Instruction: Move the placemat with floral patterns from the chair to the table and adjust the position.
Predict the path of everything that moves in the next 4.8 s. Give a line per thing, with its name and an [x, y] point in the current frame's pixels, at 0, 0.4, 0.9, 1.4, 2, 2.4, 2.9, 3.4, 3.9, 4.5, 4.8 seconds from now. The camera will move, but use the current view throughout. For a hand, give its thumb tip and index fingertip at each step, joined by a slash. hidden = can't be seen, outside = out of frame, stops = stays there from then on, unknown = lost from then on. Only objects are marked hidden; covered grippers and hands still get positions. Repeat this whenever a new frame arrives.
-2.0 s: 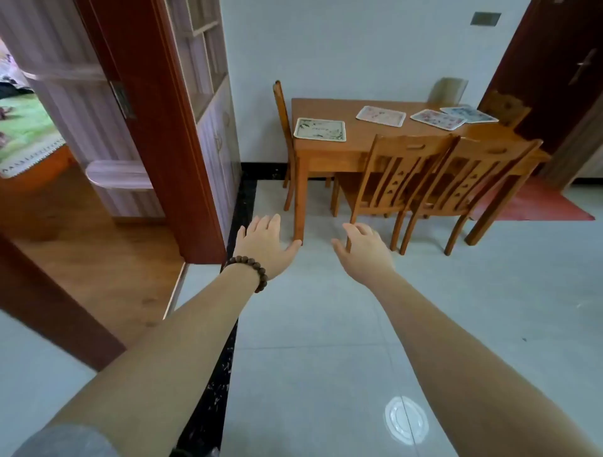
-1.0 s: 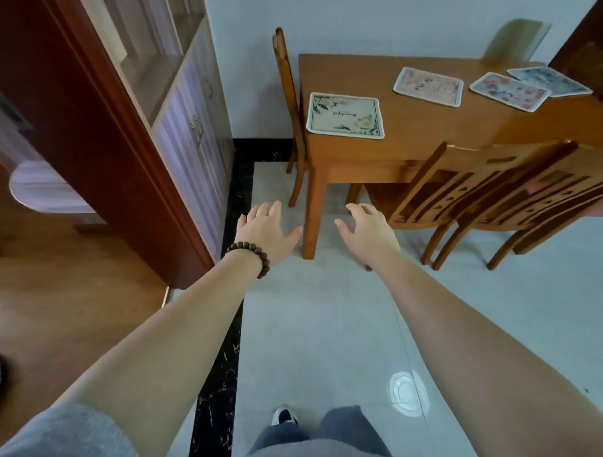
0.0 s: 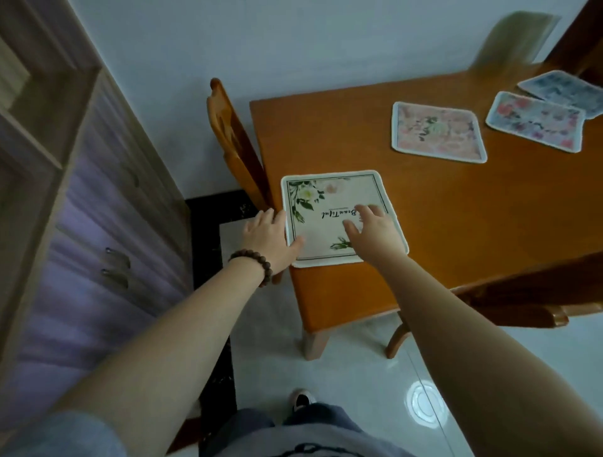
white floral placemat with 'Beautiful' text: [341, 216] [341, 216] [341, 216] [341, 216] [334, 214] [337, 195] [318, 157] [320, 140] [319, 140] [315, 142] [308, 141]
left hand: [302, 233]/[281, 205] [317, 187]/[307, 165] [322, 165]/[330, 146] [327, 171]/[342, 150] [323, 199]/[338, 181] [323, 185]/[334, 165] [302, 150]/[307, 133] [296, 130]/[306, 116] [323, 121]/[336, 107] [313, 121]/[322, 109] [290, 128]/[295, 112]
right hand: [345, 217]/[357, 204] [353, 191]/[370, 184] [352, 184]/[374, 186] [351, 199]/[382, 200] [333, 219]/[366, 229] [340, 201]/[369, 203] [319, 159]/[343, 157] [322, 141]/[346, 140] [295, 144]/[322, 146] [308, 149]/[329, 144] [316, 150]/[338, 144]

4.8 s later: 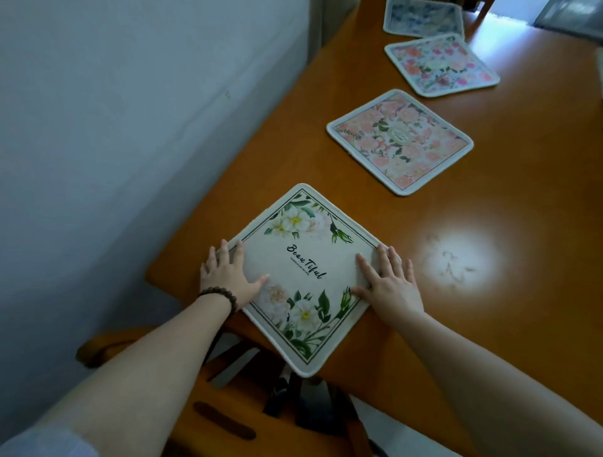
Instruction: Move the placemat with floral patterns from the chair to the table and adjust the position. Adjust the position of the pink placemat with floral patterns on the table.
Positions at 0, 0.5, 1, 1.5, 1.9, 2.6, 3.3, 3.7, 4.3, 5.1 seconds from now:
left hand: [267, 273]/[239, 239] [271, 347]/[249, 274] [255, 314]/[243, 250] [236, 337]/[240, 261] [236, 331]/[236, 266] [287, 302]/[270, 251] [454, 315]/[441, 265] [589, 373]/[562, 314] outside outside
right hand: [351, 284]/[361, 249] [334, 311]/[362, 279] [326, 294]/[359, 262] [282, 358]/[337, 298] [293, 361]/[331, 303] [324, 320]/[367, 282] [510, 338]/[543, 315] outside outside outside

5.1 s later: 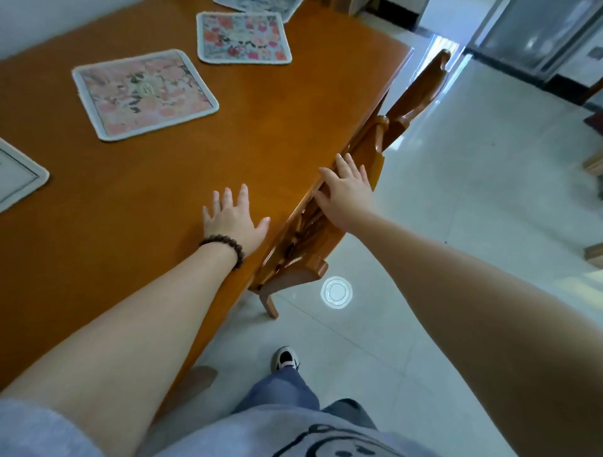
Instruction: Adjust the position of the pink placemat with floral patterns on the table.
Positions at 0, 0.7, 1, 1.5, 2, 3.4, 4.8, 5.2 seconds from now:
pink floral placemat: [146, 92] [146, 92] [146, 92] [146, 92] [149, 92] [224, 168] [196, 163] [195, 156]
left hand: [268, 215]/[241, 182] [239, 171]/[200, 152] [245, 146]/[205, 134] [214, 137]/[174, 128] [151, 121]/[102, 114] [241, 198]/[198, 205] [211, 194]/[171, 199] [217, 168]/[167, 174]
right hand: [313, 186]/[318, 166] [270, 138]/[269, 121] [269, 119]/[261, 107] [243, 110]/[233, 95] [192, 97]/[192, 82] [272, 172]/[259, 153] [244, 155]/[229, 132] [237, 135]/[228, 116]

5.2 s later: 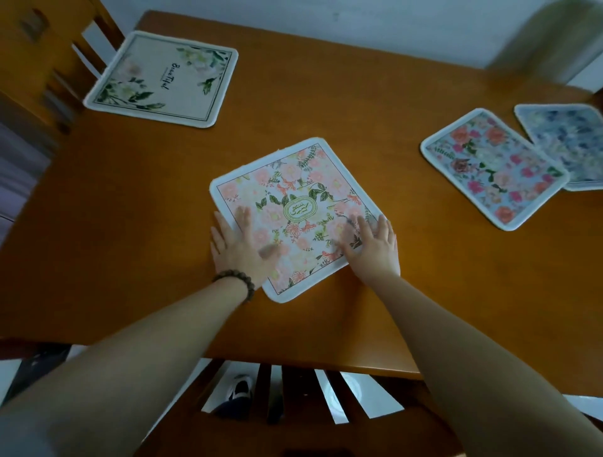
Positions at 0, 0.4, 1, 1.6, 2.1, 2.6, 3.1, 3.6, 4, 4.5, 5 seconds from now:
pink floral placemat: [300, 210] [300, 210] [304, 232] [303, 235] [301, 233] [304, 240] [292, 256] [295, 258] [310, 269] [305, 272] [302, 273]
left hand: [282, 242]/[244, 205] [304, 272]/[263, 239] [260, 300]/[253, 228] [280, 298]/[229, 245] [297, 293]/[250, 257] [259, 277]/[244, 234] [245, 278]/[223, 239] [266, 342]/[242, 265] [267, 364]/[259, 280] [262, 368]/[249, 283] [261, 368]/[248, 286]
right hand: [341, 236]/[361, 213] [342, 232]/[366, 210] [308, 302]/[346, 277] [333, 251]/[359, 225] [335, 218]/[349, 194] [346, 254]/[371, 237] [336, 302]/[361, 282] [322, 296]/[354, 266] [320, 344]/[356, 280] [322, 370]/[356, 298] [327, 366]/[352, 300]

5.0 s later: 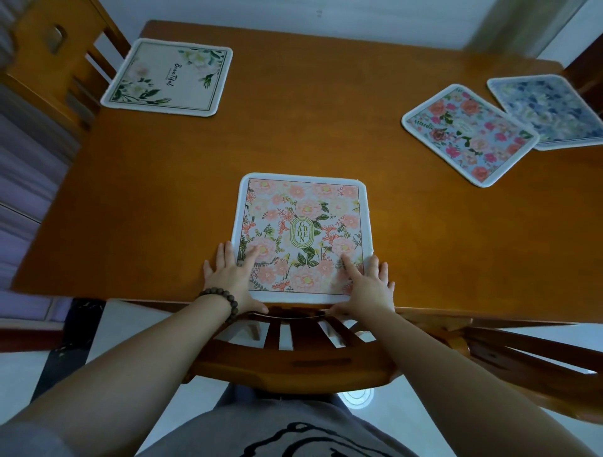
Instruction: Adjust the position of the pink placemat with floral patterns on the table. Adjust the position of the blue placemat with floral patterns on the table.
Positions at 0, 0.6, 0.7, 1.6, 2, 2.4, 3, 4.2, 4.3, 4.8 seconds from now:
light blue placemat with pink roses: [469, 132] [469, 132] [469, 132] [469, 132] [469, 132] [469, 132] [471, 131] [478, 216] [481, 224] [485, 226]
left hand: [271, 311]/[256, 245] [296, 287]/[277, 241] [303, 280]/[285, 239] [501, 300]/[476, 246] [539, 250]/[509, 213] [524, 219]/[494, 190] [460, 142]/[440, 118] [458, 213]/[430, 193] [462, 226]/[432, 205] [472, 216]/[442, 194]
right hand: [328, 306]/[347, 250] [348, 282]/[366, 250] [356, 278]/[376, 247] [586, 324]/outside outside [580, 229]/[581, 209] [506, 145]/[520, 125] [521, 226]/[529, 194] [524, 232]/[534, 200] [524, 256]/[547, 234]

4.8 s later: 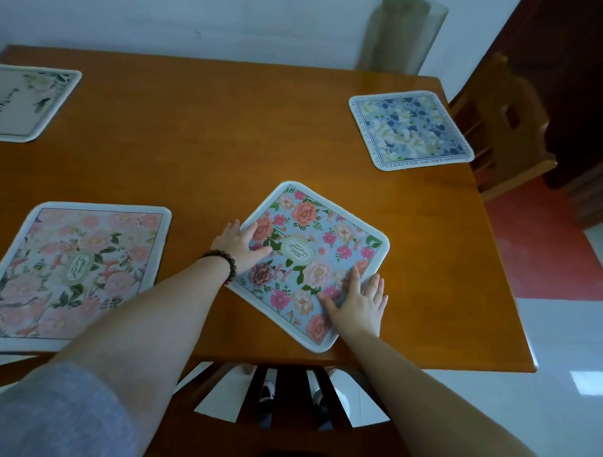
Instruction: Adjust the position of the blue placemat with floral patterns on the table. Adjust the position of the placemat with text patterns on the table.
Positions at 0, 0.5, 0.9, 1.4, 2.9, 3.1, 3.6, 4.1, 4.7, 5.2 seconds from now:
light blue placemat with pink roses: [301, 255] [303, 247] [298, 249] [302, 251] [299, 271] [299, 272] [298, 274] [290, 265] stops
left hand: [271, 246]/[254, 221] [281, 315]/[269, 279] [251, 253]/[240, 232] [271, 251]/[256, 212] [259, 370]/[241, 302] [260, 362]/[242, 303] [259, 360]/[240, 305] [304, 330]/[277, 277] [482, 352]/[468, 300] outside/[577, 268]
right hand: [320, 290]/[358, 265] [319, 230]/[335, 206] [317, 237]/[344, 215] [314, 275]/[352, 258] [319, 365]/[343, 297] [323, 365]/[342, 301] [327, 361]/[344, 303] [359, 339]/[393, 296] [576, 413]/outside outside

